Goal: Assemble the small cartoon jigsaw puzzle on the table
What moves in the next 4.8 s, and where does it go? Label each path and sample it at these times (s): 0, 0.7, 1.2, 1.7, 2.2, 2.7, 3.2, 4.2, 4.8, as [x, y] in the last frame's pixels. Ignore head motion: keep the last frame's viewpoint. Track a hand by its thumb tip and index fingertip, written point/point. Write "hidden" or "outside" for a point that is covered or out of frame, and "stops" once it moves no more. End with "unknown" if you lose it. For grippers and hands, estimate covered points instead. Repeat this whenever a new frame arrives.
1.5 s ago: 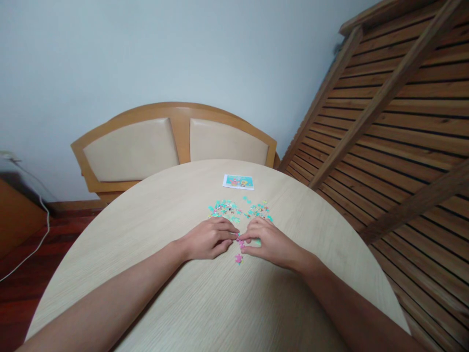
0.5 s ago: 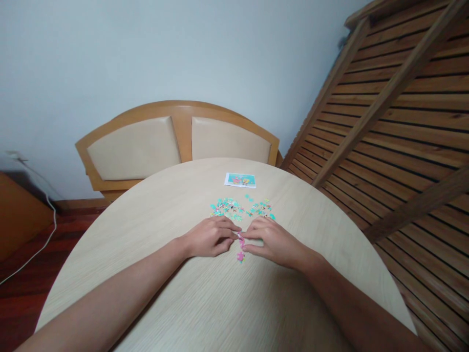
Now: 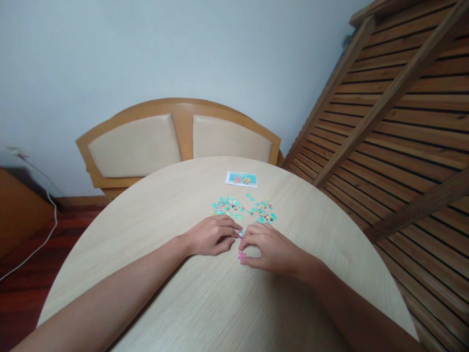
left hand: [233, 241]/[242, 242] [242, 268]/[238, 253] [242, 263]/[240, 250] [237, 250]/[240, 249] [240, 249]/[242, 247] [241, 253]/[240, 253] [220, 213]/[223, 209] [228, 224]/[231, 219] [229, 224]/[230, 219]
right hand: [241, 261]/[241, 253] [250, 249]/[240, 240] [248, 249]/[242, 245] [247, 250]/[243, 246] [246, 251]/[243, 246] [245, 250]/[243, 247] [244, 253]/[242, 249] [247, 253]/[249, 250] [249, 247]/[245, 235]

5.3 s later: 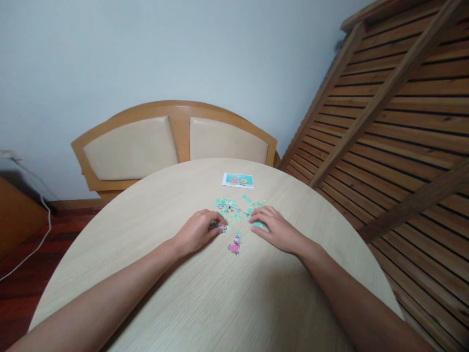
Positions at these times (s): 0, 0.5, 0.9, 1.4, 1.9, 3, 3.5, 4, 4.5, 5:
teal and pink puzzle piece: [223, 228] [228, 239] [230, 241] [229, 239] hidden hidden hidden hidden hidden hidden
left hand: [223, 229]/[226, 226] [228, 239]/[231, 238] [230, 242]/[234, 240] [228, 243]/[235, 237] [235, 251]/[242, 242] [237, 233]/[237, 233] [232, 229]/[235, 229] [235, 232]/[238, 233] [237, 237]/[236, 237] [236, 237]/[235, 236]
right hand: [252, 230]/[250, 225] [240, 253]/[234, 237] [245, 249]/[233, 237] [239, 240]/[235, 225] [250, 224]/[245, 218] [237, 229]/[236, 215] [237, 252]/[234, 223] [238, 253]/[234, 227] [237, 253]/[235, 233] [236, 253]/[235, 237]

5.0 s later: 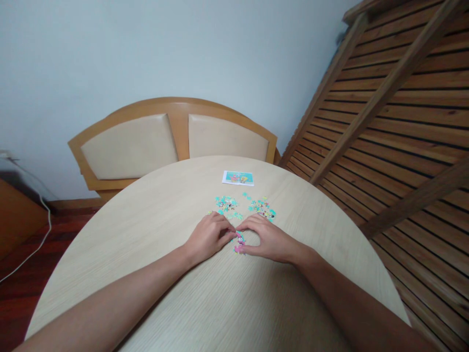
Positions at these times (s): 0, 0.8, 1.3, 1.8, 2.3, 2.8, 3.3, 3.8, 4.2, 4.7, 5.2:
small mostly pink puzzle piece: hidden hidden hidden hidden hidden hidden hidden hidden [241, 217] [247, 227] [242, 224]
left hand: [237, 235]/[235, 234] [233, 240]/[231, 235] [230, 242]/[231, 236] [225, 237]/[233, 236] [223, 232]/[230, 230] [221, 219]/[225, 208] [227, 229]/[236, 212] [228, 230]/[233, 212] [229, 233]/[240, 224] [231, 238]/[236, 226] [234, 228]/[236, 225]
right hand: [238, 251]/[236, 234] [240, 251]/[237, 238] [239, 250]/[236, 235] [239, 250]/[236, 235] [247, 237]/[244, 224] [260, 219]/[259, 210] [244, 230]/[239, 213] [242, 229]/[238, 213] [245, 229]/[239, 216] [251, 228]/[249, 227] [244, 225]/[245, 226]

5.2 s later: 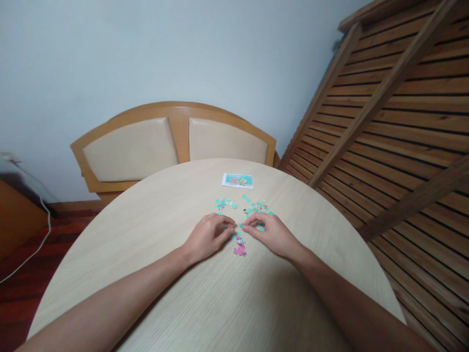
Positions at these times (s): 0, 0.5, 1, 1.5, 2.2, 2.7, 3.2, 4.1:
small mostly pink puzzle piece: [241, 226] [236, 237] [238, 242] [238, 242] hidden hidden hidden hidden
left hand: [233, 230]/[235, 227] [235, 231]/[236, 232] [237, 239]/[240, 240] [238, 242]/[240, 242] [223, 237]/[225, 234] [228, 244]/[229, 241] [230, 246]/[232, 245] [232, 248]/[234, 251]
right hand: [243, 227]/[243, 228] [240, 248]/[241, 235] [240, 253]/[240, 237] [239, 253]/[239, 240] [240, 255]/[235, 246] stops

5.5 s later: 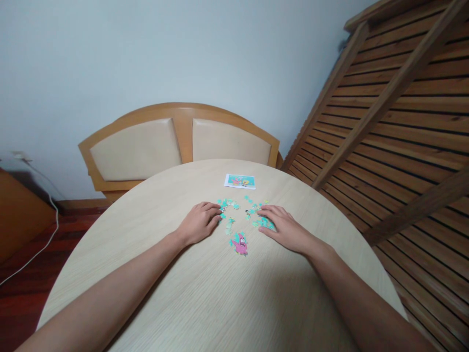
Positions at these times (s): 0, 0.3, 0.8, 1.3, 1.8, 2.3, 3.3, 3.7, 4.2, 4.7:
teal, white and pink puzzle piece: [221, 210] [223, 211] [221, 215] [227, 222] [238, 232] [249, 233] [247, 243] stops
left hand: [221, 217]/[225, 214] [222, 216]/[227, 216] [221, 216]/[224, 214] [228, 220]/[229, 221] [237, 229]/[233, 232] [239, 247]/[242, 241] stops
right hand: [259, 229]/[256, 215] [255, 232]/[250, 218] [242, 254]/[238, 238] [240, 240]/[234, 228] [239, 236]/[237, 230] [251, 236]/[248, 233] [251, 247]/[247, 243] stops

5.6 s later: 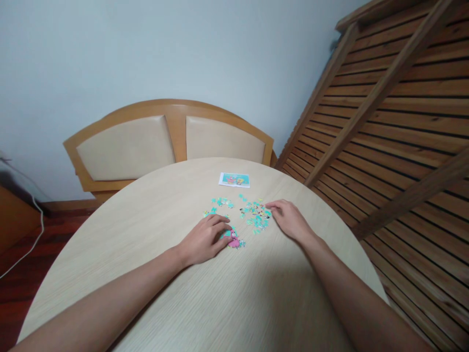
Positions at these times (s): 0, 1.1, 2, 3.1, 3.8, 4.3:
teal patterned puzzle piece: [267, 208] [260, 208] [233, 226] [244, 224] [242, 234] [241, 234]
left hand: [233, 239]/[235, 232] [230, 239]/[235, 230] [234, 229]/[232, 229] [232, 242]/[238, 240] [232, 247]/[237, 242] [232, 247]/[236, 242]
right hand: [273, 208]/[266, 207] [260, 209]/[259, 200] [232, 229]/[233, 215] [245, 226]/[241, 221] [244, 235]/[240, 234] [243, 234]/[240, 234]

